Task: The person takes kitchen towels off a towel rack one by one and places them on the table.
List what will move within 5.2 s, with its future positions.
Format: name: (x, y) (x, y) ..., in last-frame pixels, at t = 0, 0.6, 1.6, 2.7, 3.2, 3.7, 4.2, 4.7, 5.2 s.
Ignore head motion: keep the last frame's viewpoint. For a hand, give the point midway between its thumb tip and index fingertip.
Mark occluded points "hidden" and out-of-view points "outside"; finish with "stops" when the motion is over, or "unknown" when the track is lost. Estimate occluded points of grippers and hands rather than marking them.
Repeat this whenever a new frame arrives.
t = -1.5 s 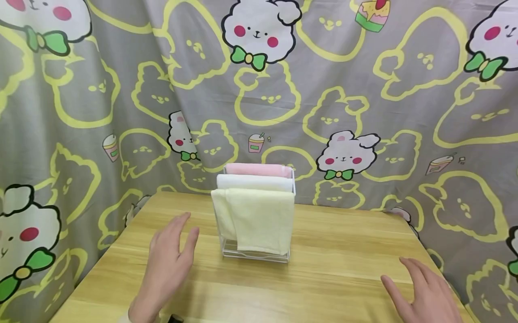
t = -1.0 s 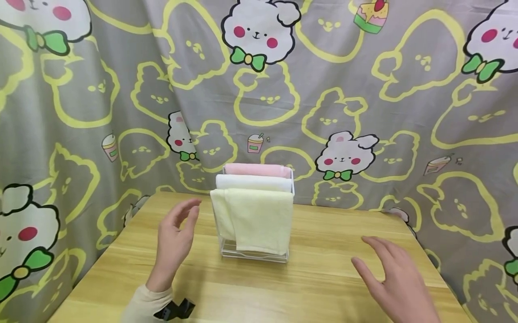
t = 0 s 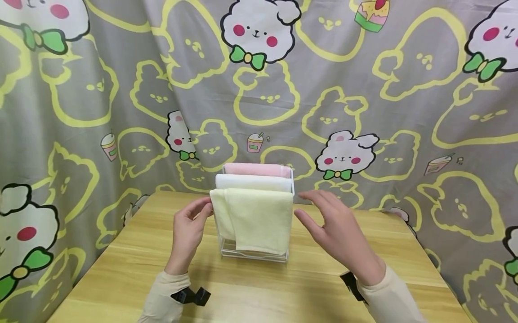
pale yellow towel: (255, 218) (255, 218) (254, 219) (253, 217) (254, 214) (256, 209) (261, 199) (269, 191) (286, 186)
right hand: (297, 206) (276, 193) (258, 195) (257, 195) (259, 190) (265, 184) (276, 173) (290, 161) (315, 152)

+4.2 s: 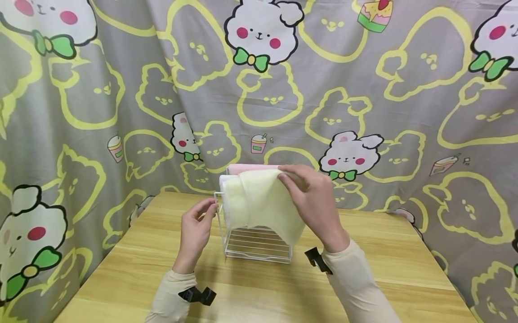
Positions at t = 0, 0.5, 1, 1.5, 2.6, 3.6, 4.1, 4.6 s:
pale yellow towel: (265, 200) (273, 191) (289, 187) (329, 198) (342, 215) (334, 222) (329, 225) (327, 225)
right hand: (279, 174) (293, 161) (318, 152) (357, 153) (370, 179) (353, 195) (343, 199) (339, 199)

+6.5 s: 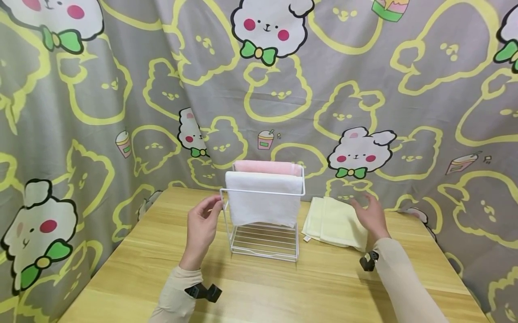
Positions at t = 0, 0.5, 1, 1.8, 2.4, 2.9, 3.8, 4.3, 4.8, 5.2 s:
right hand: (362, 196) (357, 188) (344, 174) (308, 165) (274, 173) (268, 175) (271, 179) stops

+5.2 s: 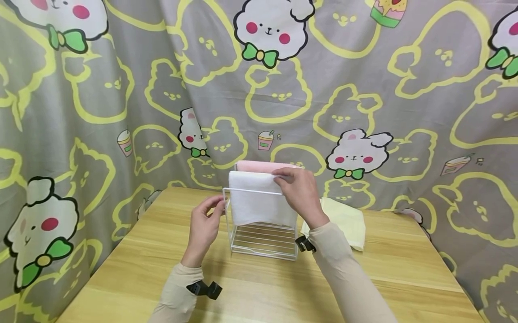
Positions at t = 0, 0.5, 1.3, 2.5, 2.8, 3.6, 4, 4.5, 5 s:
white towel: (263, 197) (263, 185) (288, 156) (361, 202) (362, 220) (346, 270) (339, 268) (336, 277) (335, 275)
right hand: (274, 176) (277, 159) (318, 121) (396, 170) (393, 194) (369, 245) (353, 249) (348, 249) (349, 244)

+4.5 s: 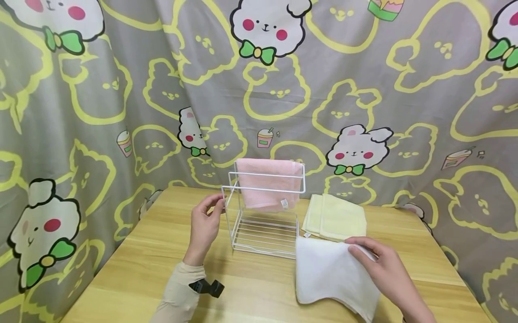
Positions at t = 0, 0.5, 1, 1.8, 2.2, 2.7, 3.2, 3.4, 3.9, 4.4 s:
right hand: (348, 244) (350, 239) (354, 239) (369, 250) (374, 241) (362, 218) (337, 186) (325, 176) (293, 160) (273, 162)

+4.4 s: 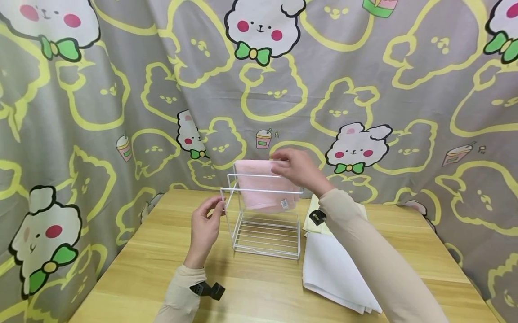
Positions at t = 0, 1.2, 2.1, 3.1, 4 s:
pink towel: (269, 184) (271, 179) (295, 140) (362, 166) (413, 237)
right hand: (271, 163) (271, 156) (310, 108) (386, 132) (437, 214)

